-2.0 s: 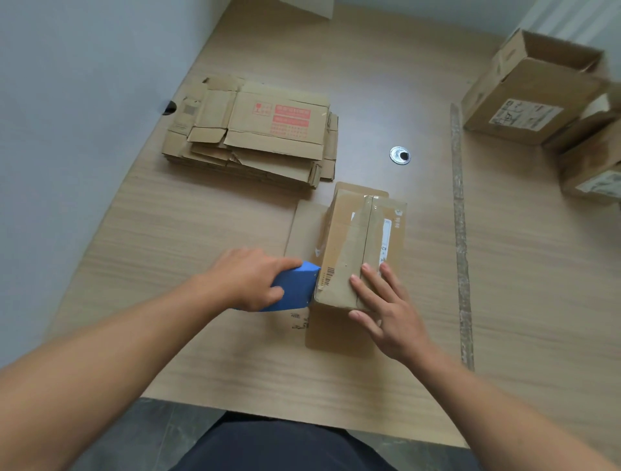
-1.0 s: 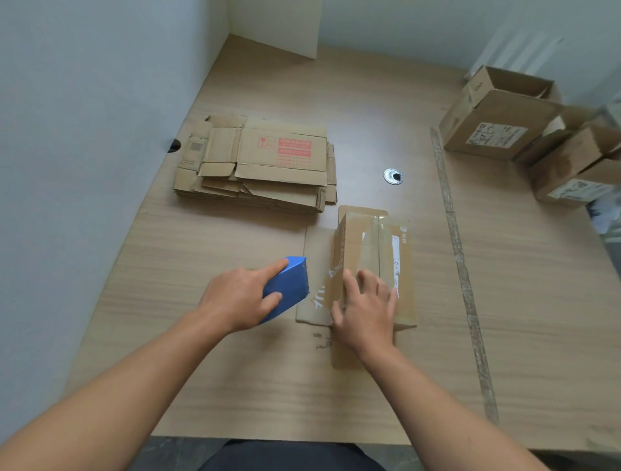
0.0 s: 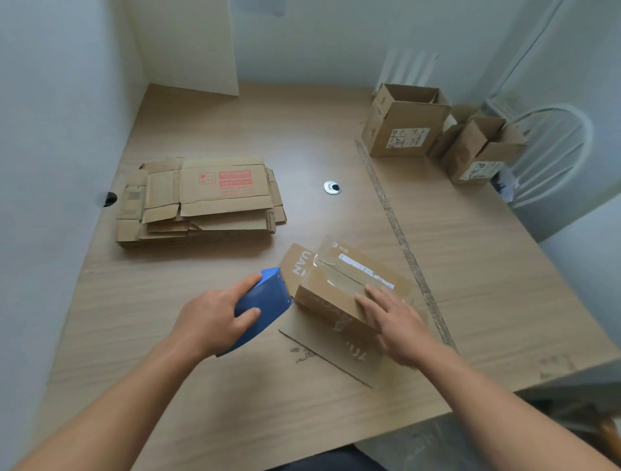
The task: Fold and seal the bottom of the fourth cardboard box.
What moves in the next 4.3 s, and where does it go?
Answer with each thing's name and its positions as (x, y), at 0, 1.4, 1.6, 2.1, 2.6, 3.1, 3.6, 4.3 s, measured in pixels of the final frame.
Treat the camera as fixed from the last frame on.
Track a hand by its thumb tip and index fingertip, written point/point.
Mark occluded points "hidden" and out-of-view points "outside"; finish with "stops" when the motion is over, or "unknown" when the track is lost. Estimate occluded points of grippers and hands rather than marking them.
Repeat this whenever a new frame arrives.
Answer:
blue tape dispenser: (259, 306) (278, 290) (273, 292) (277, 287) (285, 285) (295, 289) (298, 295) (293, 339)
cardboard box with orange label: (347, 296) (365, 274) (343, 268) (329, 277) (331, 275) (339, 271) stops
left hand: (254, 300)/(256, 265) (273, 288)/(266, 252) (269, 289)/(262, 253) (271, 291)/(266, 254) (282, 293)/(280, 256) (296, 309)/(302, 279) (296, 316)/(307, 284) (291, 339)/(308, 310)
right hand: (373, 329)/(359, 289) (346, 312)/(326, 272) (344, 316)/(321, 283) (348, 312)/(319, 290) (347, 314)/(322, 288) (332, 280)/(320, 255) (335, 273)/(327, 273) (384, 302)/(385, 313)

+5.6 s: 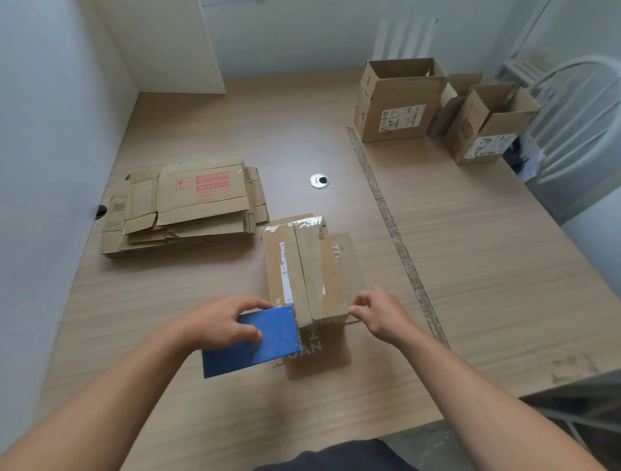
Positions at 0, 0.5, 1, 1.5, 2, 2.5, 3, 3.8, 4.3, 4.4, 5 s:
blue tape dispenser: (255, 343) (251, 342) (248, 345) (244, 345) (200, 352) (225, 330) (250, 324) (198, 325) (197, 334) stops
cardboard box with orange label: (305, 279) (305, 279) (302, 277) (295, 275) (292, 275) (287, 274) (284, 273) (293, 276) (294, 271) stops
left hand: (262, 332)/(275, 308) (258, 334)/(273, 309) (252, 339)/(267, 313) (244, 339)/(260, 308) (193, 352)/(212, 322) (217, 324)/(230, 299) (230, 320)/(239, 303) (212, 330)/(198, 306) (276, 312)/(260, 302) (273, 312)/(257, 301) (269, 309)/(265, 304)
right hand: (348, 306)/(350, 310) (341, 317)/(355, 312) (344, 323)/(331, 310) (308, 325)/(291, 302) (311, 321)/(293, 298) (305, 323)/(290, 301) (294, 318)/(288, 300) (325, 298)/(335, 276) (321, 304)/(335, 283) (323, 304)/(332, 283) (310, 304)/(321, 280)

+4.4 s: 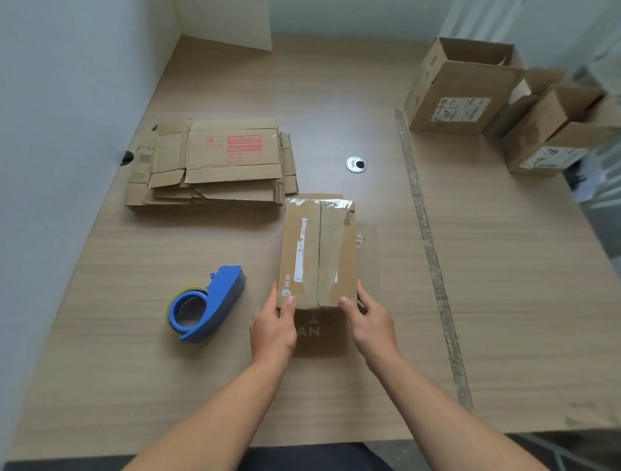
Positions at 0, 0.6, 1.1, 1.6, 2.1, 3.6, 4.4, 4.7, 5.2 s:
cardboard box with orange label: (318, 257) (319, 258) (319, 259) (323, 261) (331, 283) (332, 317) (343, 323) stops
left hand: (289, 296)/(273, 281) (285, 292)/(281, 285) (298, 301)/(288, 285) (277, 291)/(293, 300) (280, 284)/(283, 270) (300, 316)/(272, 275) (305, 317)/(277, 277) (305, 317)/(277, 276) (304, 317)/(275, 284)
right hand: (342, 298)/(354, 277) (328, 296)/(344, 272) (308, 309)/(357, 276) (336, 311)/(347, 276) (369, 250)/(390, 221) (360, 261)/(359, 268) (398, 329)/(392, 334) (399, 333)/(404, 345) (398, 322)/(405, 298)

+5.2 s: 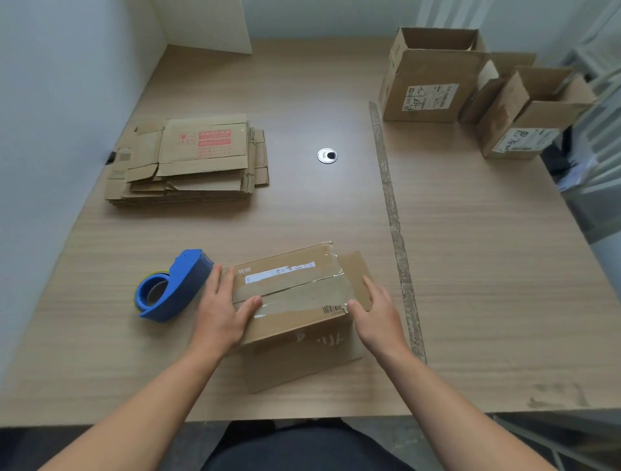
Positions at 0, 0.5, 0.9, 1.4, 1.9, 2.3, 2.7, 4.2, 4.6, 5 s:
cardboard box with orange label: (293, 298) (282, 299) (282, 297) (280, 294) (294, 265) (295, 243) (291, 269) (298, 272) (298, 286) (294, 287)
left hand: (257, 295)/(232, 266) (256, 312)/(212, 284) (242, 296)/(213, 278) (238, 290)/(234, 303) (220, 237)/(225, 224) (237, 259)/(230, 232) (244, 290)/(239, 268) (269, 316)/(267, 324) (254, 304)/(245, 272) (246, 300)/(235, 276)
right hand: (350, 300)/(361, 279) (336, 285)/(335, 277) (310, 279)/(326, 271) (318, 273)/(328, 274) (371, 215)/(348, 240) (380, 216)/(361, 220) (368, 250)/(357, 248) (345, 217)/(341, 214) (351, 236)/(348, 247) (352, 237)/(342, 245)

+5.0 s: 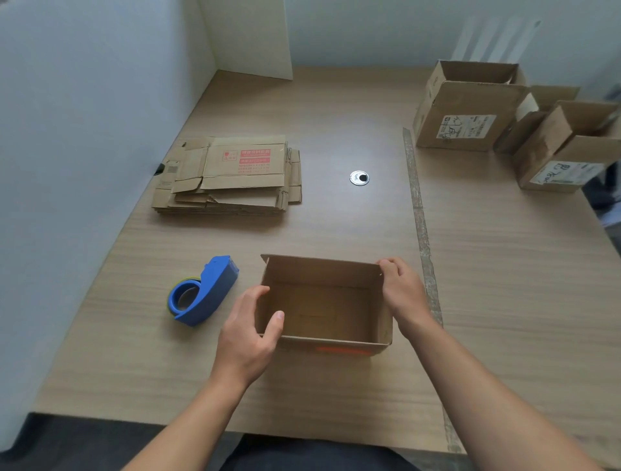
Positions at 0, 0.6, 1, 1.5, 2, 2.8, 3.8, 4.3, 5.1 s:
cardboard box with orange label: (325, 305) (326, 306) (319, 304) (317, 304) (316, 303) (314, 297) (331, 277) (447, 208) (499, 140)
left hand: (278, 313)/(269, 289) (278, 314)/(268, 287) (275, 308)/(260, 284) (275, 315)/(266, 281) (273, 312)/(256, 275) (271, 339)/(250, 301) (280, 296)/(281, 267) (360, 234)/(357, 200) (428, 159)/(424, 143)
right hand: (385, 260)/(374, 267) (375, 270)/(375, 268) (380, 267)/(376, 260) (372, 263)/(373, 271) (378, 266)/(381, 255) (335, 350)/(370, 311) (376, 305)/(418, 275) (473, 237)/(514, 218) (510, 170)/(544, 154)

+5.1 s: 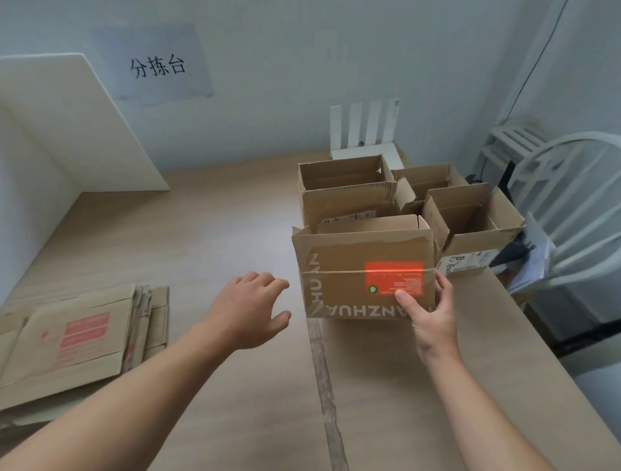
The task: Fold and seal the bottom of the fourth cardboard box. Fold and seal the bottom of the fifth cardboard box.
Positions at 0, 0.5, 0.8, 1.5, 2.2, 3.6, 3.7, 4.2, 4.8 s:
cardboard box with orange label: (367, 269) (368, 262) (368, 256) (366, 247) stops
flattened cardboard box with red print: (56, 345) (56, 345) (56, 345) (56, 345) (56, 345) (56, 345) (56, 345) (63, 346) (66, 389)
left hand: (291, 307)/(288, 280) (295, 306)/(292, 282) (305, 305)/(300, 284) (322, 308)/(311, 290) (267, 337)/(262, 312) outside outside outside outside
right hand: (395, 293)/(425, 269) (399, 291)/(421, 265) (400, 281)/(419, 258) (393, 279)/(416, 258) (360, 323)/(366, 320) outside/(11, 420) (1, 418)/(34, 397) (87, 345)/(117, 323) (103, 383)/(119, 360)

